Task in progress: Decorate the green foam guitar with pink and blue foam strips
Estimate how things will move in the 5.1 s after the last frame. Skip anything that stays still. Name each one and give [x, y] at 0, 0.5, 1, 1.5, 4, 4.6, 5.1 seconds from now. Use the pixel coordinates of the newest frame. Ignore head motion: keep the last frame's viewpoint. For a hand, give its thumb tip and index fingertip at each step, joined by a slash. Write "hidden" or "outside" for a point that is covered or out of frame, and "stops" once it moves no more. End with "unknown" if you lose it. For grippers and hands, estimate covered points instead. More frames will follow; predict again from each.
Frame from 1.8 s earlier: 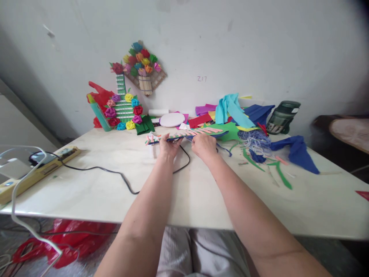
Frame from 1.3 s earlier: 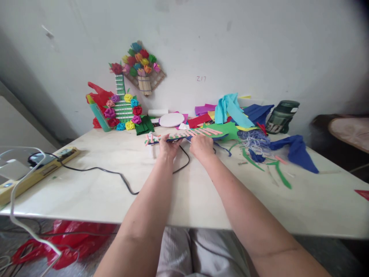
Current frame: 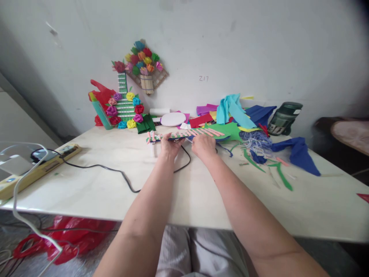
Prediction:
left hand: [172, 134]/[172, 133] [171, 134]/[170, 133] [170, 133]/[170, 131] [170, 133]/[170, 132] [183, 138]/[182, 133] [181, 138]/[184, 136] [184, 139]/[185, 138]

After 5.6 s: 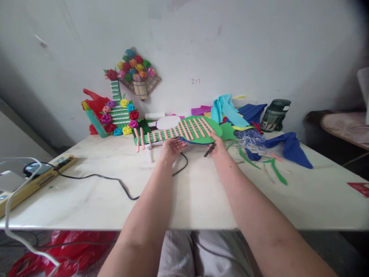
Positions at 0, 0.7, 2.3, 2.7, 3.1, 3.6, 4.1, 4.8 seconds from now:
left hand: [176, 141]/[179, 139] [182, 141]/[181, 137] [190, 143]/[190, 142] [190, 143]/[190, 143] [190, 145]/[190, 143] [193, 145]/[190, 148] [183, 144]/[179, 129] [183, 141]/[177, 126]

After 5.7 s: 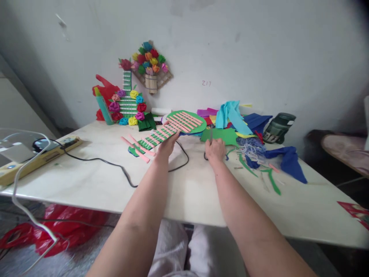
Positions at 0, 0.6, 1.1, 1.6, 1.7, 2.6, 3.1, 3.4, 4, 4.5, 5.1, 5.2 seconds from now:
black-handled scissors: [210, 141] [210, 136] [204, 135] [204, 143] [204, 142] [197, 141] [192, 142] stops
left hand: [179, 132]/[167, 119] [176, 132]/[166, 121] [174, 132]/[166, 122] [174, 133]/[166, 121] [174, 133]/[166, 122] [174, 133]/[170, 126] [176, 133]/[169, 127] [176, 133]/[170, 126] stops
right hand: [209, 140]/[209, 142] [206, 137]/[206, 145] [200, 139]/[200, 144] [205, 148]/[200, 138] [203, 146]/[200, 137] [197, 142]/[196, 144] [194, 144]/[197, 146] [193, 146]/[196, 147] [192, 145]/[196, 147] [191, 145]/[195, 147] [190, 143]/[195, 145] [190, 143]/[194, 144]

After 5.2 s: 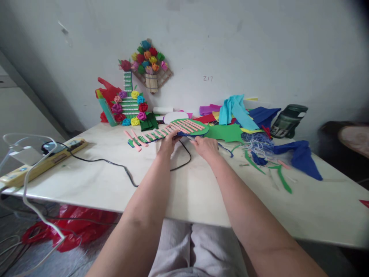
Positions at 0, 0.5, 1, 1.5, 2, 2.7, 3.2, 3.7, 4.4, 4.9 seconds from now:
left hand: [177, 131]/[173, 124] [179, 131]/[174, 123] [181, 131]/[175, 124] [179, 128]/[175, 127] [180, 129]/[177, 128] stops

